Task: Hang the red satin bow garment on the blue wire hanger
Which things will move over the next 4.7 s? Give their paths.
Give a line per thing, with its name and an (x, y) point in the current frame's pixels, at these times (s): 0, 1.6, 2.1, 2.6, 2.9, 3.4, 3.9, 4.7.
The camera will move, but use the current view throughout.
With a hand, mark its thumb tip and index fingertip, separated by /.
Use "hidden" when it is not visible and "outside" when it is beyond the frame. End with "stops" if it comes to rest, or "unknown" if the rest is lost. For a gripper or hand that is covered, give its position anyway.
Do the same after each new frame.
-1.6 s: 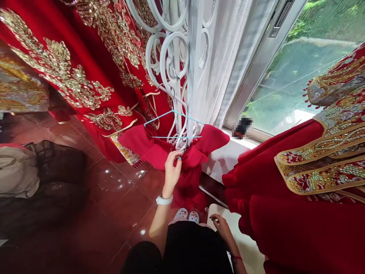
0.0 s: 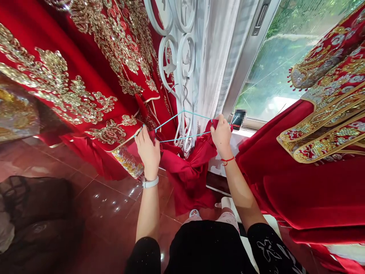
red satin bow garment: (187, 169) (196, 170) (196, 170) (194, 166) (196, 175) (199, 179) (202, 178) (210, 177)
blue wire hanger: (184, 124) (188, 128) (192, 127) (191, 126) (198, 125) (198, 125) (198, 125) (201, 126)
left hand: (154, 140)/(147, 126) (131, 152)/(137, 144) (133, 154)/(139, 146) (133, 158)/(135, 149) (151, 164)/(152, 159) (151, 165)/(153, 159) (152, 165)/(154, 162) (161, 165)/(151, 157)
right hand: (215, 127)/(216, 120) (218, 121)/(209, 120) (217, 120)/(214, 120) (226, 122)/(216, 122) (221, 142)/(216, 142) (227, 149)/(229, 153) (232, 142)/(232, 150) (233, 139)/(232, 134)

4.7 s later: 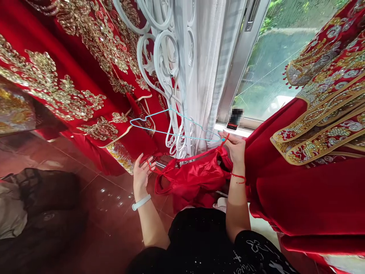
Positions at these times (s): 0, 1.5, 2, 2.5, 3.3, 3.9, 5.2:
red satin bow garment: (193, 177) (185, 174) (184, 172) (184, 171) (185, 172) (181, 173) (185, 167)
left hand: (152, 163)/(143, 154) (142, 161)/(129, 154) (144, 136)/(128, 120) (152, 143)/(154, 129) (147, 171)/(148, 169) (131, 156)/(128, 152) (154, 140)/(152, 140)
right hand: (222, 138)/(222, 134) (206, 127)/(210, 129) (213, 122)/(216, 123) (183, 132)/(179, 124) (157, 148)/(156, 149) (158, 150)/(157, 151) (208, 146)/(209, 138)

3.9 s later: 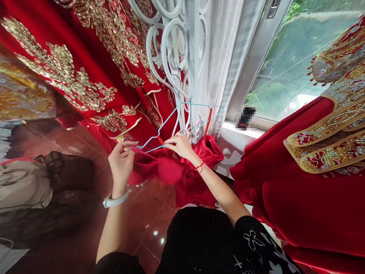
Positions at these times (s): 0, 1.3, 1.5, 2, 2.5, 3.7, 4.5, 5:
red satin bow garment: (184, 169) (189, 164) (190, 164) (194, 162) (197, 161) (189, 154) (185, 157) (188, 160)
left hand: (137, 148)/(134, 144) (159, 134)/(158, 134) (159, 133)/(158, 133) (158, 132)/(158, 133) (160, 132)/(161, 133) (152, 154)/(146, 147) (151, 138)/(149, 134) (161, 135)/(159, 128)
right hand: (163, 145)/(162, 145) (214, 144)/(215, 136) (222, 153)/(222, 150) (235, 127)/(236, 124) (231, 111)/(233, 112) (156, 137)/(154, 135) (160, 141)/(157, 141) (196, 131)/(192, 126)

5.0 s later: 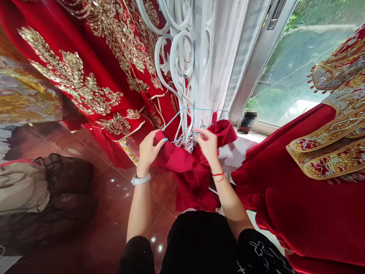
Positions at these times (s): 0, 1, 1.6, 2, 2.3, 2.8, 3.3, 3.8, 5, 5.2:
red satin bow garment: (191, 164) (202, 161) (201, 162) (198, 165) (194, 167) (189, 167) stops
left hand: (165, 138)/(163, 131) (218, 129)/(214, 134) (211, 130)/(215, 129) (211, 135)/(210, 133) (204, 141)/(203, 136) (157, 130)/(149, 120) (151, 133)/(152, 124) (149, 134)/(149, 129) stops
right hand: (199, 135)/(195, 130) (235, 118)/(234, 120) (215, 117)/(214, 117) (228, 135)/(223, 135) (230, 145)/(226, 144) (209, 123)/(208, 115) (216, 126)/(209, 119) (217, 123)/(210, 117) (223, 124)/(211, 120) (222, 125)/(211, 120)

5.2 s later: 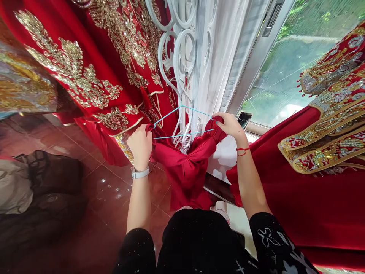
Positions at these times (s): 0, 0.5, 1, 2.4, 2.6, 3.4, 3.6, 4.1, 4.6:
red satin bow garment: (187, 163) (186, 163) (185, 157) (189, 175) (191, 174) (192, 169) (190, 166) (185, 168) (186, 166)
blue wire hanger: (183, 122) (183, 122) (183, 121) (180, 121) (180, 121) (178, 120) (177, 120) (172, 119) (185, 121)
left hand: (147, 132)/(148, 127) (148, 132)/(148, 126) (134, 132)/(137, 127) (143, 153)/(146, 154) (145, 155)/(147, 155) (151, 153)/(136, 145) (147, 153)/(134, 146) (148, 152)/(135, 144) unknown
right hand: (219, 123)/(209, 119) (217, 122)/(210, 119) (223, 114)/(214, 108) unknown

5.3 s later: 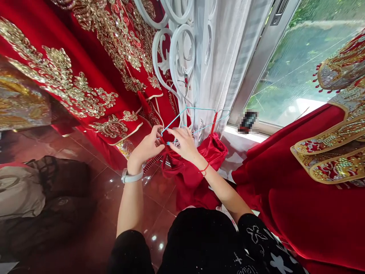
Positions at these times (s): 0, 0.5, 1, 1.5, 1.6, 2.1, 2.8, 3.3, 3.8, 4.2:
red satin bow garment: (191, 167) (194, 167) (189, 176) (189, 178) (190, 176) (192, 174) (197, 170) (197, 166) (198, 169) (195, 166)
left hand: (163, 144)/(165, 129) (173, 176)/(174, 176) (144, 162)/(145, 157) (157, 145)/(149, 127) (167, 148)/(157, 126) (165, 150)/(163, 144) (160, 137)/(159, 139) (160, 136)/(159, 137) (161, 137)/(160, 138) (154, 146)/(143, 136)
right hand: (173, 141)/(166, 131) (161, 144)/(159, 147) (165, 147)/(164, 150) (165, 150)/(163, 152) (167, 149)/(164, 150) (169, 152)/(163, 148) (240, 145)/(238, 148) (234, 121)/(232, 119) (227, 126)/(223, 115) (171, 144)/(165, 131)

